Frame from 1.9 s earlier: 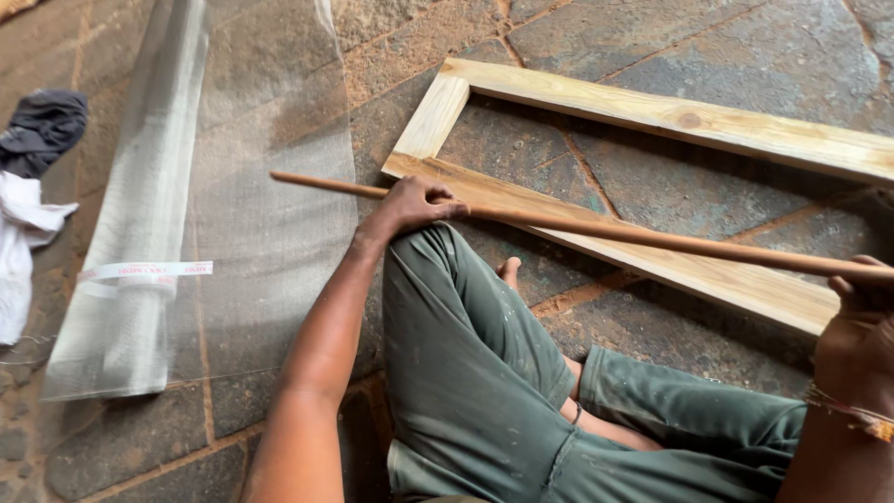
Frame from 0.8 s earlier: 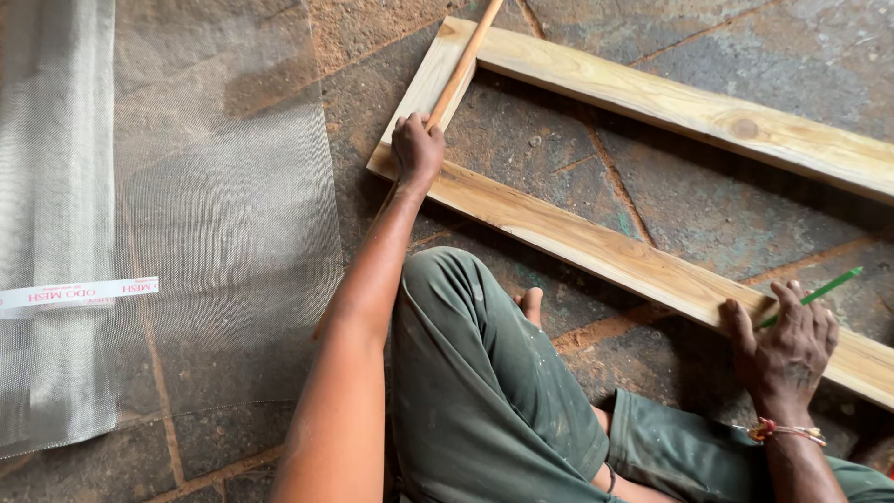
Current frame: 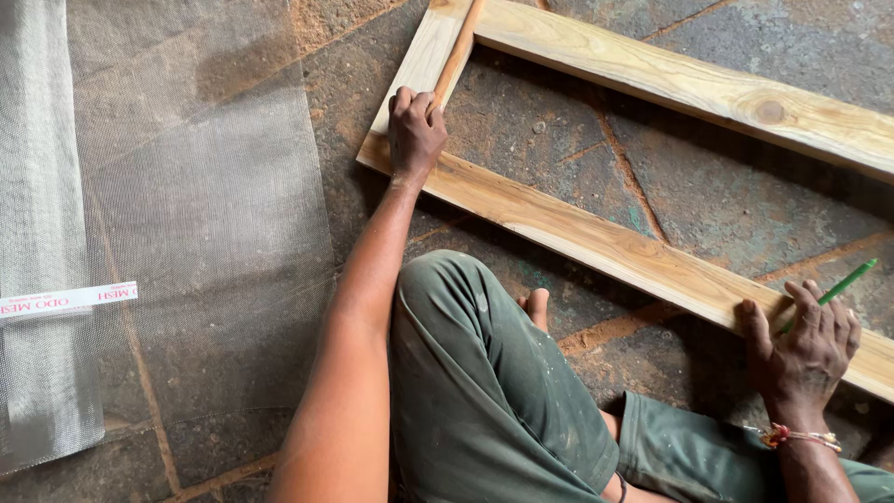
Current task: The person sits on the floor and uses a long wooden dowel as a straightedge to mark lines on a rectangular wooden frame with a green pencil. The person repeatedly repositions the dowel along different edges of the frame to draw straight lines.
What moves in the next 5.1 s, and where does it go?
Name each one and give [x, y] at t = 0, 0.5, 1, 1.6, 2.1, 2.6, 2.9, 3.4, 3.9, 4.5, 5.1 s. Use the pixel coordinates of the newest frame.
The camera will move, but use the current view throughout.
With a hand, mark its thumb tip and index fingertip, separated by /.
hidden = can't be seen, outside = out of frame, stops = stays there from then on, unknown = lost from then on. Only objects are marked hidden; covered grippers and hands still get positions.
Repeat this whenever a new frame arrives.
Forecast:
long wooden dowel: [453, 64] [452, 67] [455, 67] [456, 72] [457, 75] [454, 76] [438, 71] [437, 77] [428, 73] [433, 73] [456, 49]
green pencil: [831, 293] [836, 295] [840, 297] [841, 301] [838, 306] [842, 303] [658, 107] [479, 14] [480, 13] [448, 18] [385, 111]
left hand: [433, 106]/[429, 97] [431, 106]/[431, 98] [435, 107]/[435, 103] [438, 108]/[436, 102] [446, 108]/[435, 107] [438, 109]/[435, 106] [432, 100]/[420, 89] [417, 98]/[420, 106] [435, 106]/[437, 111] [441, 114]/[427, 101] [474, 128]/[471, 129]
right hand: [756, 322]/[791, 308] [763, 328]/[796, 313] [768, 331]/[804, 315] [771, 332]/[803, 317] [769, 334]/[803, 320] [765, 310]/[808, 298] [605, 165]/[620, 141] [471, 44]/[464, 26] [472, 46]/[465, 40] [432, 25]/[434, 17] [381, 111]/[391, 114]

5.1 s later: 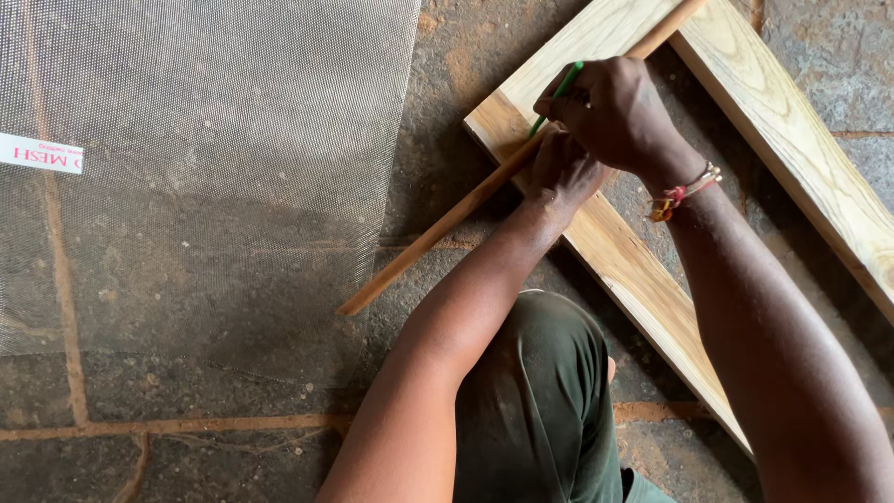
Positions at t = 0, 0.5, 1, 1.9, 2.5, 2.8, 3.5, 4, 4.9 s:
long wooden dowel: [645, 45] [648, 49] [638, 55] [637, 64] [607, 90] [653, 52] [723, 95] [848, 169] [868, 209]
green pencil: [557, 96] [551, 97] [592, 71] [664, 24] [616, 44] [702, 31] [816, 47] outside outside
left hand: [600, 147]/[593, 143] [608, 141]/[594, 126] [603, 119]/[591, 93] [607, 124]/[598, 90] [605, 120]/[596, 86] [601, 128]/[594, 98] [633, 113]/[641, 66] [641, 122]/[647, 65] [673, 82]/[702, 40]
right hand: [555, 94]/[559, 102] [536, 134]/[540, 114] [711, 32]/[723, 44] [676, 43]/[689, 56] [612, 50]/[626, 59] [720, 31]/outside [781, 93]/[797, 100] [863, 204]/[869, 206] [871, 223]/[886, 218]

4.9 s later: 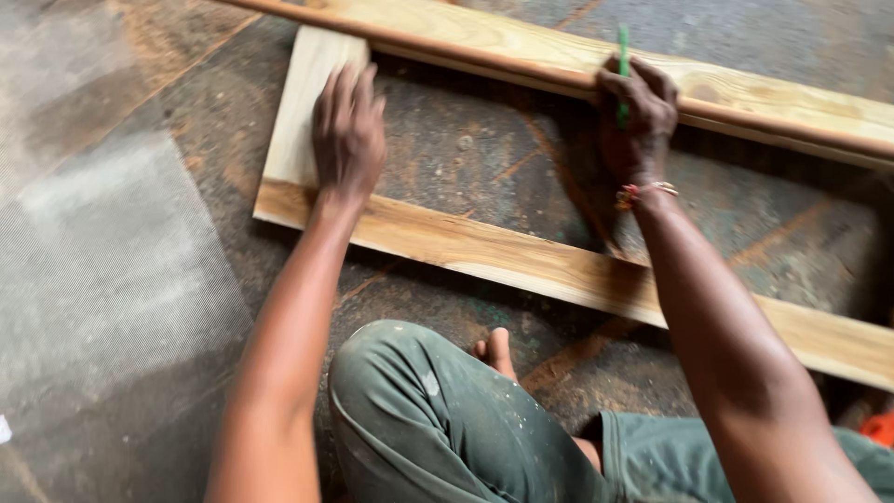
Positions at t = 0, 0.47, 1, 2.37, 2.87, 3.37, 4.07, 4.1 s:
long wooden dowel: [587, 82] [580, 90] [580, 91] [611, 61] [606, 54] [596, 66] [608, 80] [625, 86]
green pencil: [623, 73] [627, 86] [624, 90] [653, 25] [641, 40] [643, 43] [620, 48] [621, 53]
left hand: [380, 103]/[366, 69] [381, 49]/[382, 26] [382, 71]/[378, 73] unknown
right hand: [599, 89]/[602, 80] [599, 99]/[601, 89] [601, 99]/[601, 86] [612, 83]/[612, 51] [609, 63]/[621, 39] [613, 66]/[623, 42] [616, 76]/[616, 50] [617, 82]/[614, 54]

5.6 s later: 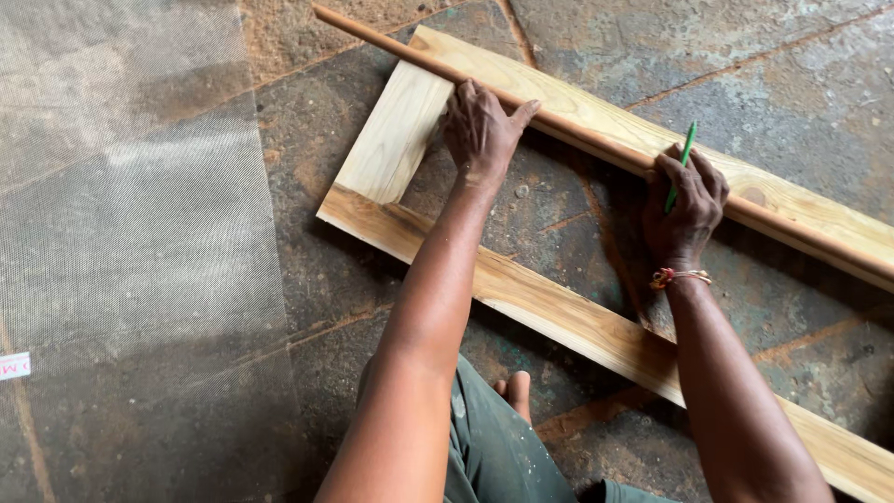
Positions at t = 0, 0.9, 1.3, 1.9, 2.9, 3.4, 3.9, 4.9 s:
long wooden dowel: [698, 193] [673, 178] [624, 157] [610, 150] [692, 188] [721, 187] [780, 205] [813, 224]
green pencil: [682, 163] [469, 49] [524, 65] [509, 47] [665, 94] outside outside outside
left hand: [542, 109]/[473, 84] [525, 107]/[458, 85] [524, 106]/[454, 86] [529, 108]/[459, 86] [526, 110]/[480, 94] [536, 90]/[467, 56] [510, 81]/[450, 52] [696, 116]/[675, 87]
right hand: [660, 177]/[663, 172] [460, 55]/[460, 49] [515, 69]/[515, 70] [508, 61]/[510, 59] [637, 103]/[623, 90] [893, 295]/outside outside outside

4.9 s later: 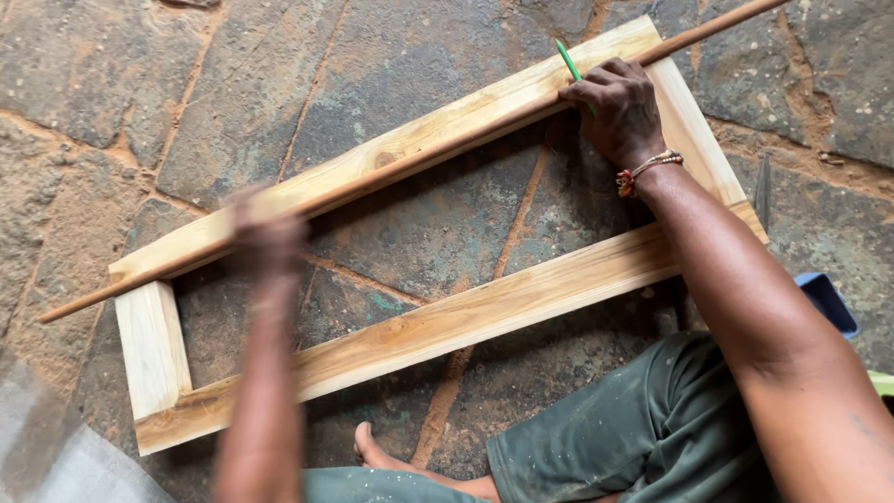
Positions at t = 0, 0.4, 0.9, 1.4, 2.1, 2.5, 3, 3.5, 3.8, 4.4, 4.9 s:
long wooden dowel: [447, 148] [484, 137] [512, 130] [511, 134] [513, 130] [510, 134] [507, 134] [506, 134] [506, 136] [508, 132] [507, 124]
green pencil: [570, 64] [580, 69] [575, 77] [575, 77] [567, 80] [563, 78] [559, 79] [558, 81] [560, 82] [557, 77] [561, 64]
left hand: [294, 194]/[268, 194] [460, 134]/[470, 133] [462, 155]/[470, 148] [466, 140]/[468, 156] [473, 146]/[473, 149] [467, 137]/[467, 158] [462, 144]/[464, 159] [463, 145]/[460, 139] [467, 154]/[464, 149] [479, 157]/[490, 122] [499, 153]/[501, 114]
right hand: [574, 89]/[572, 99] [588, 95]/[577, 101] [587, 108]/[573, 109] [586, 108]/[570, 109] [577, 108]/[564, 110] [571, 107]/[559, 109] [568, 111]/[557, 110] [565, 112]/[554, 112] [568, 110]/[555, 110] [565, 110]/[555, 110] [569, 103]/[560, 99]

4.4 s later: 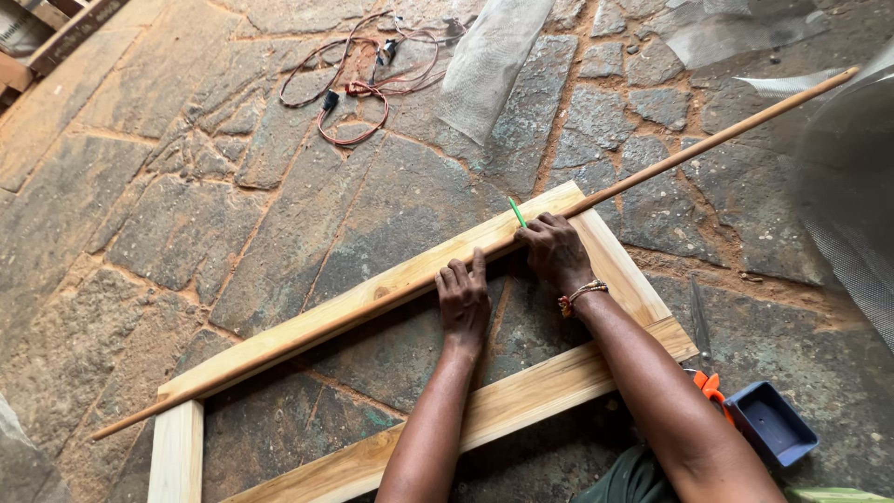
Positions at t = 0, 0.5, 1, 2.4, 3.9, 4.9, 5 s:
long wooden dowel: [486, 256] [484, 251] [453, 261] [455, 265] [489, 253] [606, 432] [619, 436]
green pencil: [518, 214] [519, 205] [499, 206] [501, 200] [638, 158] [844, 429] outside
rectangular wooden frame: [412, 356] [412, 356] [412, 356] [412, 356] [412, 356] [407, 381] [406, 386]
left hand: [466, 276]/[473, 248] [480, 273]/[479, 243] [482, 271]/[482, 240] [491, 269]/[481, 242] [471, 281]/[456, 257] [549, 474]/[490, 417] [551, 472]/[491, 417]
right hand: [528, 238]/[521, 238] [530, 232]/[523, 230] [490, 205]/[490, 209] [499, 211]/[524, 220] [640, 181]/[639, 183] [800, 485]/[804, 451] outside/[849, 474]

